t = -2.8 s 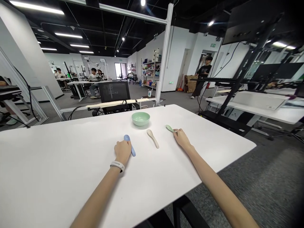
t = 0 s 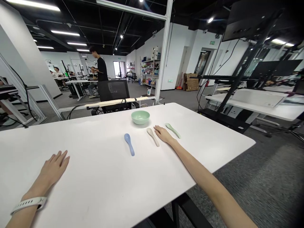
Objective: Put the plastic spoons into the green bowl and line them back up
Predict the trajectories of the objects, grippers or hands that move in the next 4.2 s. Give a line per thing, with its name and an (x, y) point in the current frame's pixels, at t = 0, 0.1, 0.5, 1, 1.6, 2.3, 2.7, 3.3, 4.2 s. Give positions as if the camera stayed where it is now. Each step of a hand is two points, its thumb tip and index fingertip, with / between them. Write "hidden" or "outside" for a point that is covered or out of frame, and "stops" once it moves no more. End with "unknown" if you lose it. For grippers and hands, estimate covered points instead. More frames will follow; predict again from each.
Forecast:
beige plastic spoon: (153, 136) (153, 136) (153, 136) (153, 136) (153, 136) (152, 121) (141, 117) stops
right hand: (156, 131)/(152, 128) (156, 131)/(152, 128) (156, 130)/(152, 128) (156, 131)/(152, 128) (156, 130)/(153, 129) (154, 124)/(152, 121) (142, 116)/(143, 113) (152, 117)/(151, 115) (144, 117)/(143, 118)

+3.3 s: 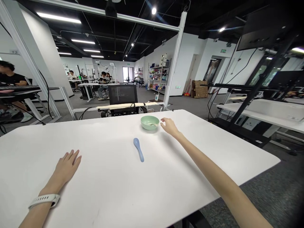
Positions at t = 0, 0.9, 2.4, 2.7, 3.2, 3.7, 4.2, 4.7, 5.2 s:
beige plastic spoon: (152, 124) (152, 124) (177, 135) stops
left hand: (79, 157)/(77, 151) (79, 157)/(77, 152) (177, 157)/(169, 142) (170, 154)/(166, 142) stops
right hand: (162, 123)/(160, 121) (153, 122)/(152, 123) (177, 136)/(178, 137) (183, 139)/(183, 139) stops

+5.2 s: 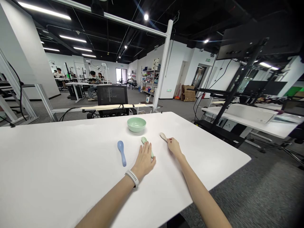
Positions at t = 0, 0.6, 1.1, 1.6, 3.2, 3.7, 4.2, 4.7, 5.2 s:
beige plastic spoon: (165, 138) (165, 138) (165, 138) (165, 138) (166, 140) (165, 138) (142, 121) (139, 126) (140, 127)
right hand: (169, 139)/(167, 140) (168, 139)/(167, 140) (169, 139)/(167, 140) (169, 139)/(167, 140) (151, 142)/(147, 140) (168, 141)/(165, 140) (145, 122)/(144, 123) (142, 120)/(142, 122) (154, 142)/(150, 140)

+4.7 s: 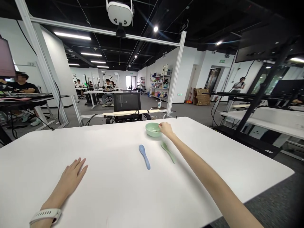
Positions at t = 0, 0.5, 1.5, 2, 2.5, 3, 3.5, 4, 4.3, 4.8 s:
blue plastic spoon: (144, 156) (144, 156) (144, 156) (144, 156) (144, 156) (144, 156) (144, 156) (143, 152) (144, 152) (167, 149)
green plastic spoon: (167, 151) (167, 151) (167, 151) (167, 151) (167, 151) (165, 149) (139, 152) (130, 156) (134, 158) (143, 156)
beige plastic spoon: (157, 131) (158, 132) (156, 127) (184, 143) (185, 143) stops
left hand: (85, 168)/(84, 160) (85, 167)/(84, 160) (85, 167)/(84, 160) (84, 167)/(84, 160) (84, 167)/(84, 160) (113, 160)/(113, 160) (142, 152)/(139, 162) (135, 152)/(130, 160) (134, 154)/(133, 161) (141, 153)/(142, 160)
right hand: (160, 125)/(159, 127) (173, 147)/(169, 145) (157, 128)/(159, 129) (185, 143)/(186, 146) (189, 146)/(188, 146) (165, 152)/(164, 146) (139, 159)/(139, 146) (139, 156)/(140, 148) (147, 157)/(143, 150) (169, 153)/(166, 145)

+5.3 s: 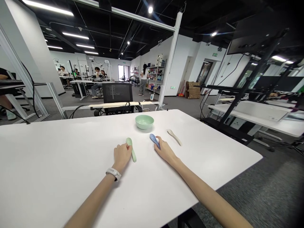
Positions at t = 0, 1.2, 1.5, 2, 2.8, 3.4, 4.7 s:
beige plastic spoon: (174, 137) (174, 137) (174, 137) (174, 137) (174, 137) (174, 137) (147, 123)
left hand: (129, 146)/(130, 152) (129, 146)/(131, 153) (130, 146)/(131, 153) (127, 143)/(128, 151) (62, 162)/(60, 156) stops
right hand: (156, 144)/(155, 138) (157, 143)/(156, 136) (156, 142)/(156, 136) (158, 139)/(158, 135) (158, 137)/(154, 135) (158, 137)/(154, 135) (148, 122)/(147, 123)

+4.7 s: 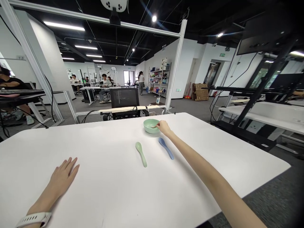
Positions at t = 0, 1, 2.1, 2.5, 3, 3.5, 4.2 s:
green plastic spoon: (141, 153) (141, 153) (139, 149) (140, 149) (178, 134) (183, 139) (184, 138)
beige plastic spoon: (155, 127) (156, 128) (130, 141) (129, 149) (140, 150) (140, 153) (140, 153)
left hand: (75, 166)/(75, 159) (76, 165)/(74, 159) (133, 143)/(137, 155) (132, 147)/(131, 158) (141, 152)/(142, 158) (141, 156)/(141, 159) (140, 160)/(141, 160)
right hand: (156, 126)/(155, 127) (171, 133)/(167, 133) (133, 155)/(130, 152) (138, 153)/(136, 146) (175, 136)/(176, 131) (184, 141)/(184, 141) (182, 138)/(185, 140)

